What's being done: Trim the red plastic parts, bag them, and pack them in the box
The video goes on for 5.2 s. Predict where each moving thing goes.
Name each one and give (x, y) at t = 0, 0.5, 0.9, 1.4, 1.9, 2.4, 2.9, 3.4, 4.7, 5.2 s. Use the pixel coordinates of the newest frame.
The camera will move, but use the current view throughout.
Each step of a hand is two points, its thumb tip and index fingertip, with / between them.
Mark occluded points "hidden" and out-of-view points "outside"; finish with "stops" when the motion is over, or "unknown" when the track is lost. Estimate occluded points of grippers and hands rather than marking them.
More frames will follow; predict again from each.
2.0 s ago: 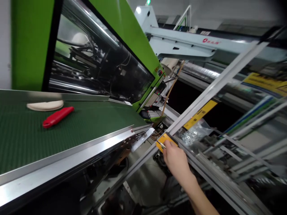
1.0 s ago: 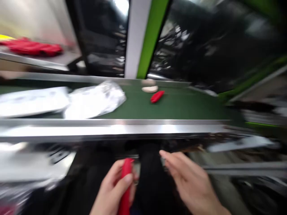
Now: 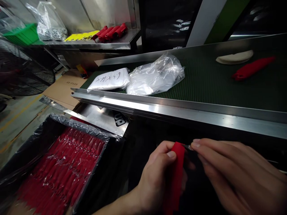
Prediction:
red plastic housing: (174, 177) (176, 182) (171, 174) (168, 162) (174, 178) (186, 206) outside (182, 214) outside outside
slim trimming knife: (190, 148) (191, 152) (186, 170) (191, 188) (198, 179) (205, 169) (213, 181) (206, 179) (206, 172) (207, 182)
left hand: (172, 151)/(182, 155) (173, 152)/(183, 158) (170, 146)/(181, 149) (167, 138)/(175, 140) (192, 164)/(180, 150) (225, 213)/(193, 179) outside/(198, 191) (198, 212)/(201, 193) outside/(203, 206) (188, 197)/(204, 200)
right hand: (208, 158)/(194, 148) (207, 165)/(193, 154) (205, 187)/(187, 174) (200, 199)/(181, 190) unknown

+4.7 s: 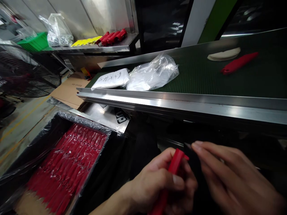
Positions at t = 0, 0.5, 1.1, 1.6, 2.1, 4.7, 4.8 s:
red plastic housing: (168, 182) (168, 182) (170, 182) (171, 183) (174, 183) (198, 76) (198, 76)
red plastic housing: (239, 63) (239, 63) (239, 63) (239, 63) (239, 63) (159, 154) (157, 165)
slim trimming knife: (190, 147) (191, 154) (191, 153) (192, 152) (194, 151) (210, 145) (194, 142)
left hand: (181, 187)/(184, 170) (173, 164)/(185, 165) (172, 159)/(189, 166) (171, 158)/(188, 165) (172, 156)/(190, 162) (166, 142)/(166, 136) (167, 152)/(168, 148)
right hand: (206, 164)/(195, 152) (206, 169)/(192, 159) (206, 173)/(193, 158) (207, 173)/(196, 158) (209, 172)/(195, 156) (217, 154)/(206, 142) (204, 153)/(191, 141)

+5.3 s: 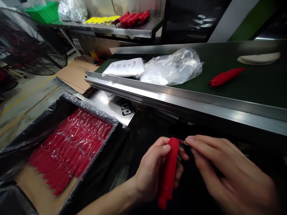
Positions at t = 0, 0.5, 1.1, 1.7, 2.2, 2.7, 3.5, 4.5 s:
red plastic housing: (169, 172) (170, 171) (169, 171) (165, 156) (167, 148) (174, 161) (175, 169) (177, 183)
slim trimming knife: (186, 143) (186, 143) (185, 147) (183, 154) (178, 171) (218, 165) (196, 148) (202, 156)
left hand: (169, 145)/(177, 150) (170, 144)/(178, 149) (169, 144)/(177, 150) (166, 133)/(171, 138) (167, 127)/(171, 130) (196, 156)/(180, 142) (204, 165)/(186, 153) (206, 174)/(191, 161)
right hand: (198, 155)/(188, 144) (197, 154)/(187, 144) (196, 158)/(185, 146) (192, 175)/(177, 162) (191, 183)/(175, 173) (197, 156)/(201, 139) (209, 164)/(200, 148) (214, 171)/(206, 159)

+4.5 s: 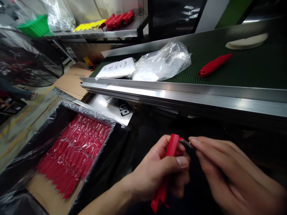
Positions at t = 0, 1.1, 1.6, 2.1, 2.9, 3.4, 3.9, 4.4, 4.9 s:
red plastic housing: (166, 172) (165, 182) (167, 184) (165, 182) (169, 178) (169, 179) (172, 170) (176, 157) (177, 157)
slim trimming knife: (190, 145) hidden hidden (201, 140) (195, 153) (191, 160) (201, 158) (212, 156) (213, 157)
left hand: (190, 160)/(180, 151) (164, 141)/(201, 166) (168, 146)/(196, 176) (168, 151)/(196, 167) (174, 151)/(182, 149) (174, 151)/(181, 148) (182, 151)/(181, 147) (183, 159)/(180, 146) (183, 159)/(181, 147)

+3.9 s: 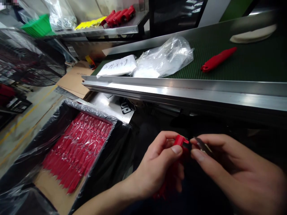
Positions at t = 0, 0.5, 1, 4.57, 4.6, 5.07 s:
red plastic housing: (173, 164) (177, 152) (177, 152) (143, 121) (142, 121) (139, 124)
slim trimming knife: (201, 153) (213, 150) (213, 152) hidden hidden (232, 58)
left hand: (182, 146)/(182, 143) (184, 154)/(181, 142) (184, 154)/(182, 142) (140, 104)/(147, 102) (140, 105)/(146, 103) (140, 113)/(141, 117)

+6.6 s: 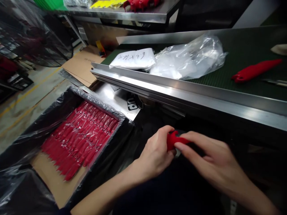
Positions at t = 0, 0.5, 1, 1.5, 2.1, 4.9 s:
red plastic housing: (176, 140) (186, 140) (180, 136) (170, 141) (156, 145) hidden
small clear plastic bag: (177, 151) (172, 139) (162, 127) (158, 132) (154, 138) hidden
left hand: (171, 146)/(171, 128) (166, 131)/(167, 132) (166, 134)/(166, 134) (158, 129)/(157, 132) (152, 140)/(152, 141) unknown
right hand: (183, 145)/(179, 142) (203, 167)/(194, 154) (190, 155)/(190, 150) (184, 159)/(179, 153) (167, 153)/(161, 155) unknown

